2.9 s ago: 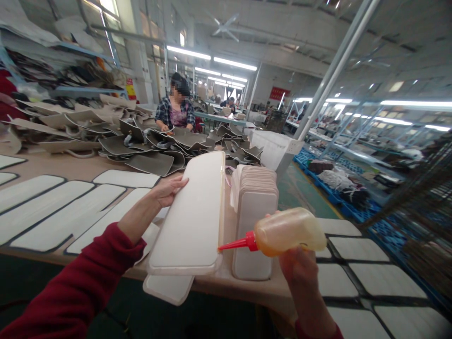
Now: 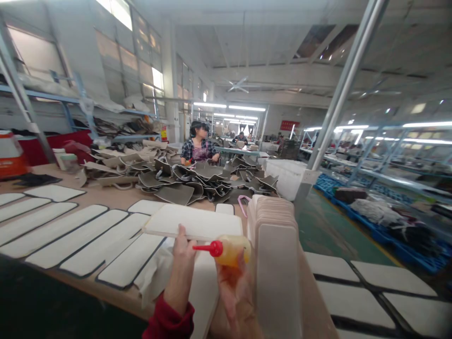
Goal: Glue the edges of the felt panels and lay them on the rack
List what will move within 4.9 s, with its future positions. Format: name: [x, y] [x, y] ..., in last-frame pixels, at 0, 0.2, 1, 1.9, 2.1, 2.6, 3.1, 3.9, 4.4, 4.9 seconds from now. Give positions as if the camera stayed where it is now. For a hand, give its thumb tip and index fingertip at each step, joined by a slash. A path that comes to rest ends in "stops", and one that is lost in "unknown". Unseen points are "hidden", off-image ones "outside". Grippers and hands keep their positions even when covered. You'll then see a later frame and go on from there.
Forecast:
glue squeeze bottle with red nozzle: [230, 250] [225, 246] [242, 249] [317, 222] [314, 224] [321, 232] [331, 241] [338, 258] [325, 258] [306, 253]
white felt panel with beige border: hidden [190, 225] [206, 238] [191, 258] [191, 257] [188, 260] [188, 263] [199, 268] [199, 272] [196, 276]
right hand: [242, 249]/[236, 242] [238, 241]/[230, 231] [255, 245]/[246, 241] [328, 227]/[320, 206] [324, 229]/[316, 205] [333, 238]/[315, 210] [345, 250]/[324, 215] [344, 265]/[352, 242] [328, 261]/[338, 244] [308, 256]/[319, 239]

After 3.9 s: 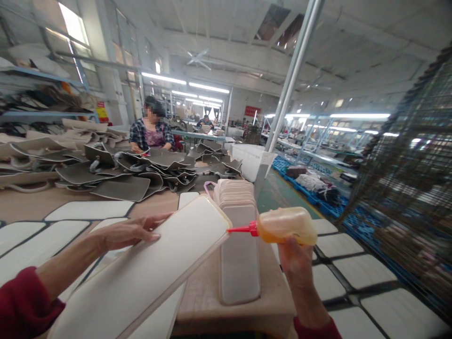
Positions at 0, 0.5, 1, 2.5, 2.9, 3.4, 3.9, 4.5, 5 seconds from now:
glue squeeze bottle with red nozzle: [283, 227] [274, 229] [259, 228] [243, 236] [243, 239] [242, 244] [241, 248] [241, 248] [245, 251]
white felt panel with beige border: [148, 271] [151, 275] [147, 280] [157, 268] [159, 263] [160, 256] [158, 251] [156, 238] [158, 230]
left hand: [161, 237]/[181, 216] [159, 241]/[173, 218] [155, 242]/[163, 220] [158, 229]/[161, 210] [159, 225]/[165, 206] [158, 222]/[164, 202] [157, 219]/[164, 202] [149, 215]/[152, 202] [141, 217]/[144, 203]
right hand: [287, 232]/[294, 211] [276, 231]/[284, 214] [260, 231]/[270, 213] [243, 242]/[250, 228] [243, 247]/[248, 226] [244, 252]/[245, 228] [245, 258]/[243, 232] [243, 257]/[242, 233] [245, 253]/[248, 238]

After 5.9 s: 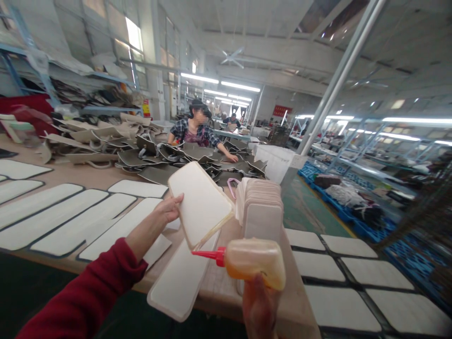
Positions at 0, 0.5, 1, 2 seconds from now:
glue squeeze bottle with red nozzle: [251, 261] [293, 197] [319, 243] [384, 268]
white felt panel with beige border: [199, 204] [221, 231] [245, 240] [284, 280]
left hand: [186, 196]/[186, 187] [223, 206]/[218, 196] [247, 214]/[248, 198] [287, 249]/[283, 225]
right hand: [259, 266]/[271, 244] [299, 200]/[304, 189] [323, 253]/[328, 233] [395, 282]/[398, 262]

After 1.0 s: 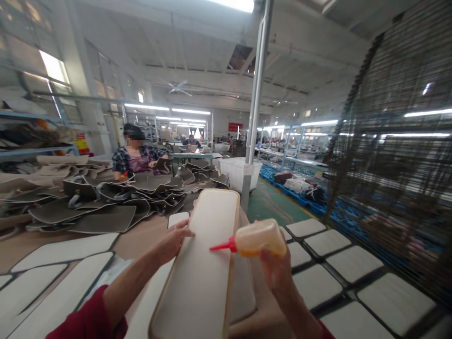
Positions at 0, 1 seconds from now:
glue squeeze bottle with red nozzle: [258, 239] [302, 240]
white felt panel with beige border: [201, 264] [239, 288]
left hand: [197, 236]/[200, 219] [235, 256]/[233, 234]
right hand: [259, 248]/[265, 227] [307, 249]/[310, 231]

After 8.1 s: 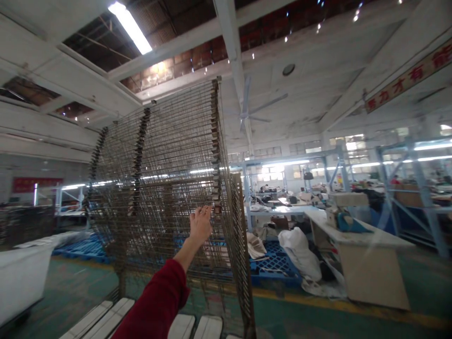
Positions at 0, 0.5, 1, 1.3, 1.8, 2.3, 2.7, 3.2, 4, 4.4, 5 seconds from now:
hinged wire rack shelf: [159, 226] outside hidden hidden hidden hidden hidden hidden hidden hidden hidden
left hand: [208, 221]/[213, 207] outside unknown

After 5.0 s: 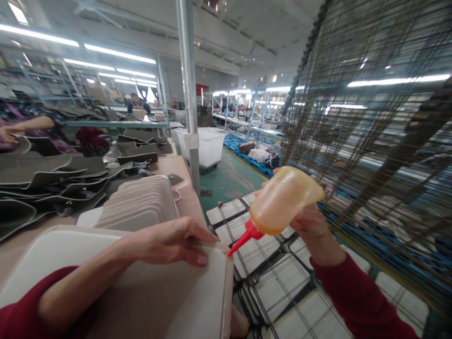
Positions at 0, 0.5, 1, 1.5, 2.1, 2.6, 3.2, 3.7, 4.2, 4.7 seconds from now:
glue squeeze bottle with red nozzle: [282, 201] [277, 196] [276, 199] [276, 209] [282, 216] [290, 213] [287, 208] [273, 205] [270, 204] [270, 207]
white felt panel with beige border: [145, 290] [138, 291] [145, 287] [148, 291] [151, 286] [158, 273] [171, 263] [173, 262] [175, 260] [178, 266]
left hand: [209, 266]/[227, 261] [201, 258]/[220, 249] [198, 244]/[214, 240] [199, 235]/[214, 232] [197, 226]/[204, 230] [191, 214]/[201, 207] [188, 205]/[193, 196] [185, 202]/[188, 196] [184, 196]/[187, 192] [188, 189]/[191, 186]
right hand: [295, 208]/[280, 170] [288, 208]/[279, 173] [283, 209]/[280, 174] [288, 221]/[275, 182] [294, 231]/[280, 187] [300, 227]/[294, 185] [289, 214]/[298, 192] [274, 211]/[285, 191] [274, 209]/[279, 185] [275, 212]/[273, 188]

